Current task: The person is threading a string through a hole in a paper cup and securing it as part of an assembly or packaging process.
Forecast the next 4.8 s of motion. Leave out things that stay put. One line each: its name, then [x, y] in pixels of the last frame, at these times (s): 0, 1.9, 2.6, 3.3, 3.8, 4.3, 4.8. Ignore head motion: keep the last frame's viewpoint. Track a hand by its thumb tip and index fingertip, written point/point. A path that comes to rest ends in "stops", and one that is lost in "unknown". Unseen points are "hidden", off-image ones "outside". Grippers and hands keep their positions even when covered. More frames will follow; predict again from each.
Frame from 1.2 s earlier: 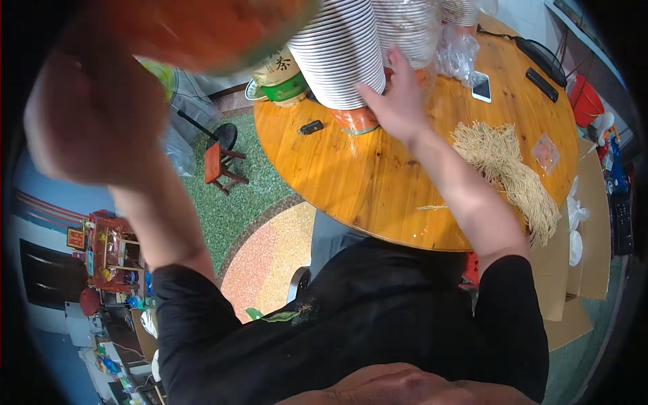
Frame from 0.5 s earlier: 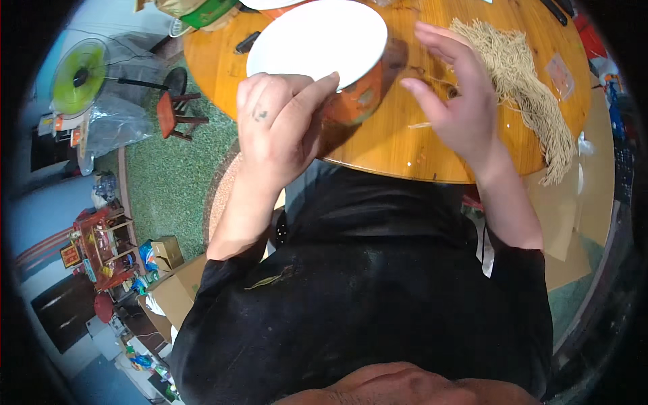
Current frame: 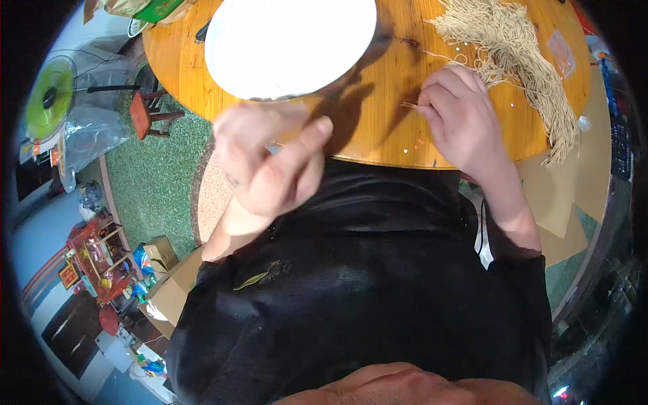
orange paper cup with white interior: [291, 43] [291, 43] [291, 43] [291, 43] [273, 28] [278, 46] [281, 49]
length of beige string: [415, 106] [432, 130] [298, 178] [355, 193] [415, 129] [372, 92] [345, 91]
left hand: [314, 133]/[325, 123] [408, 170]/[410, 149] [169, 325]/[155, 280] [359, 218]/[349, 190] [297, 102]/[299, 49] [301, 87]/[319, 54] [303, 82]/[324, 60]
right hand: [428, 108]/[432, 103] [423, 170]/[433, 135] [471, 84]/[470, 43] [363, 207]/[356, 194] [564, 84]/[526, 59] [373, 97]/[370, 97] [350, 94]/[346, 95]

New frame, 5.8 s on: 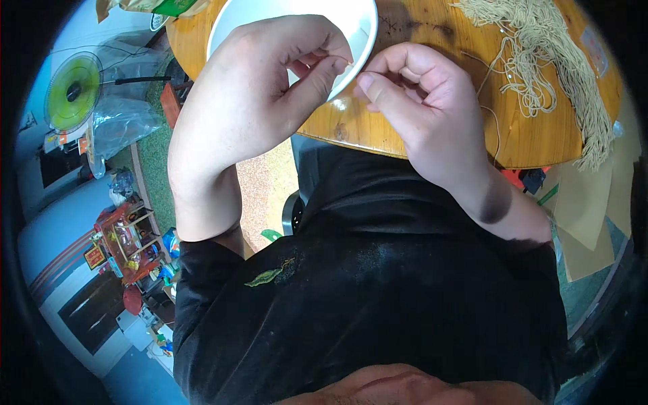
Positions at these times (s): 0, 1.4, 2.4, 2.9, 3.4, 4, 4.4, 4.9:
orange paper cup with white interior: [296, 35] [293, 30] [291, 31] [291, 28] [289, 27] [279, 26] [296, 19] [322, 13]
length of beige string: [352, 69] [356, 65] [358, 68] [366, 63] [375, 74] [350, 61] [378, 60] [387, 94]
left hand: [336, 71]/[343, 55] [319, 68]/[336, 43] [335, 67]/[349, 33] [340, 76]/[354, 50] [360, 73]/[367, 62] [339, 58]/[325, 32] [371, 61]/[357, 35] [368, 47]/outside
right hand: [361, 81]/[357, 83] [360, 79]/[361, 78] [362, 85]/[359, 79] [364, 82]/[365, 78] [363, 81]/[360, 79] [356, 89]/[360, 89] [369, 88]/[368, 92] [399, 98]/[405, 90]

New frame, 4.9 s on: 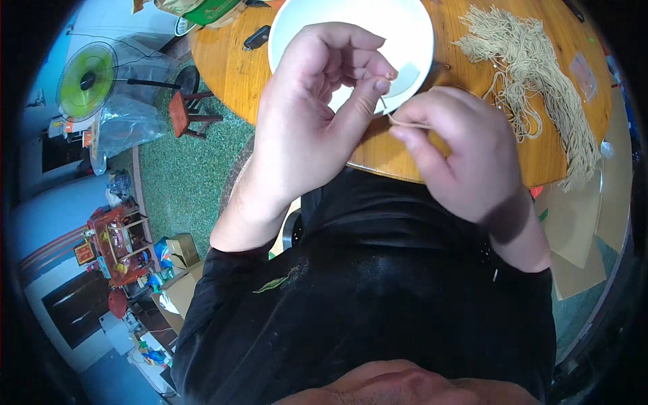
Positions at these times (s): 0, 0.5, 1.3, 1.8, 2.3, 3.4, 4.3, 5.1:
orange paper cup with white interior: [351, 51] [381, 41] [406, 47] [409, 49] [408, 54] [400, 48] [399, 35] [396, 41]
length of beige string: [395, 120] [434, 70] [420, 66] [440, 60] [427, 80] [407, 81] [409, 75] [427, 80]
left hand: [383, 81]/[372, 41] [422, 121]/[448, 91] [419, 95]/[440, 39] [427, 78]/[429, 21] [423, 75]/[418, 18] [404, 53]/[407, 20] [406, 61]/[406, 57] [408, 78]/[420, 73]
right hand: [404, 124]/[409, 118] [439, 68]/[438, 58] [457, 102]/[460, 83] [432, 95]/[437, 82] [435, 90]/[441, 78] [392, 111]/[410, 94] [403, 92]/[413, 91] [458, 76]/[460, 64]

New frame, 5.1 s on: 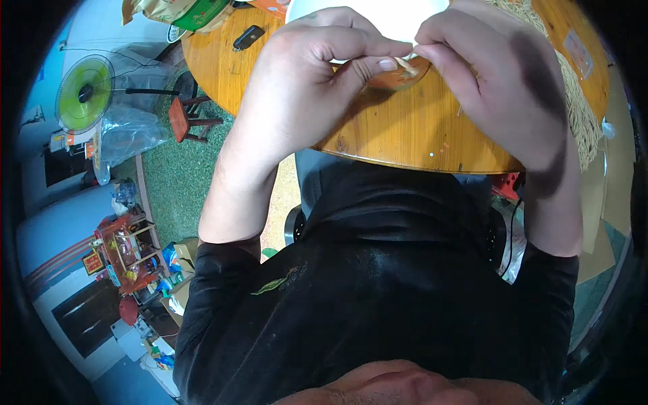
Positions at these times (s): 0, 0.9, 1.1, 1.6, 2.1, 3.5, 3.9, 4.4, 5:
orange paper cup with white interior: [373, 25] [393, 32] [393, 34] [391, 39] [375, 31] [354, 33] [355, 41] [367, 34] [369, 32]
length of beige string: [408, 61] [412, 52] [407, 47] [406, 61] [419, 57] [401, 50] [396, 59] [408, 74] [409, 68]
left hand: [388, 61]/[401, 55] [396, 67]/[390, 66] [410, 60]/[399, 62] [422, 75]/[419, 61] [426, 89]/[431, 66] [381, 93]/[389, 84] [369, 74]/[364, 58] [403, 59]/[395, 67] [410, 58]/[396, 61]
right hand: [439, 54]/[439, 41] [417, 76]/[421, 55] [407, 75]/[410, 52] [416, 76]/[414, 71] [435, 68]/[425, 61] [427, 32]/[429, 26] [412, 49]/[408, 39] [436, 101]/[432, 93] [407, 99]/[408, 87]

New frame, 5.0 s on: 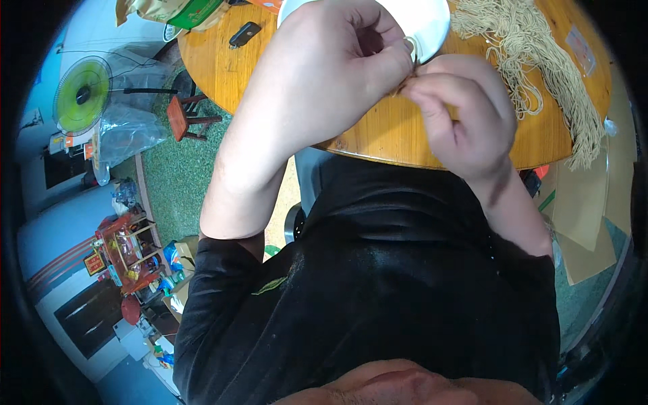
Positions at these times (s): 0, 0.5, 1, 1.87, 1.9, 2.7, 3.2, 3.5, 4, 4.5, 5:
orange paper cup with white interior: [370, 25] [374, 28] [396, 41] [391, 29] [391, 30] [382, 48] [383, 57] [381, 55] [377, 54] stops
length of beige string: [411, 63] [415, 58] [396, 73] [405, 51] [406, 51] [438, 67] [474, 84] [476, 80] [474, 73] [475, 73] [459, 79]
left hand: [413, 52]/[398, 55] [411, 57]/[399, 58] [401, 26]/[393, 15] [383, 50]/[362, 28] [386, 46]/[365, 25] [443, 43]/[439, 10] [461, 128]/[498, 101] [460, 107]/[466, 83] [442, 87]/[438, 59] [436, 83]/[438, 59] [433, 84]/[441, 66]
right hand: [409, 95]/[410, 83] [413, 84]/[413, 79] [414, 114]/[403, 108] [428, 63]/[418, 56] [429, 61]/[419, 55] [464, 74]/[445, 73] [475, 95]/[449, 85] [483, 92]/[453, 67] [476, 86]/[451, 68] [470, 99]/[448, 88] [463, 96]/[462, 78]

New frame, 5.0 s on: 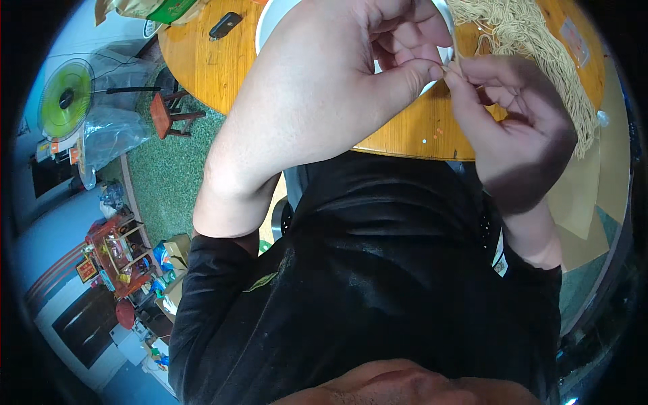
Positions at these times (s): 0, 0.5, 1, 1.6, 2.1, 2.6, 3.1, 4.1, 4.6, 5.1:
orange paper cup with white interior: [359, 40] [350, 37] [351, 35] [357, 35] [380, 10] [355, 18] [338, 49] [301, 34] [308, 44] [309, 45]
length of beige string: [453, 63] [449, 54] [443, 66] [461, 89] [439, 101] [443, 77] [382, 17] [383, 23] [416, 25] [417, 30]
left hand: [425, 68]/[434, 48] [464, 82]/[475, 62] [440, 61]/[452, 38] [412, 65]/[425, 51] [409, 107]/[408, 92] [394, 118]/[354, 97] [265, 70]/[246, 49] [358, 89]/[355, 57] [346, 82]/[343, 64] [331, 87]/[343, 69]
right hand: [457, 81]/[456, 62] [448, 78]/[463, 74] [453, 92]/[469, 75] [500, 97]/[517, 69] [452, 111]/[445, 80] [513, 59]/[510, 57] [517, 13]/[510, 13] [434, 56]/[402, 53] [410, 48]/[400, 48] [411, 37]/[392, 42]

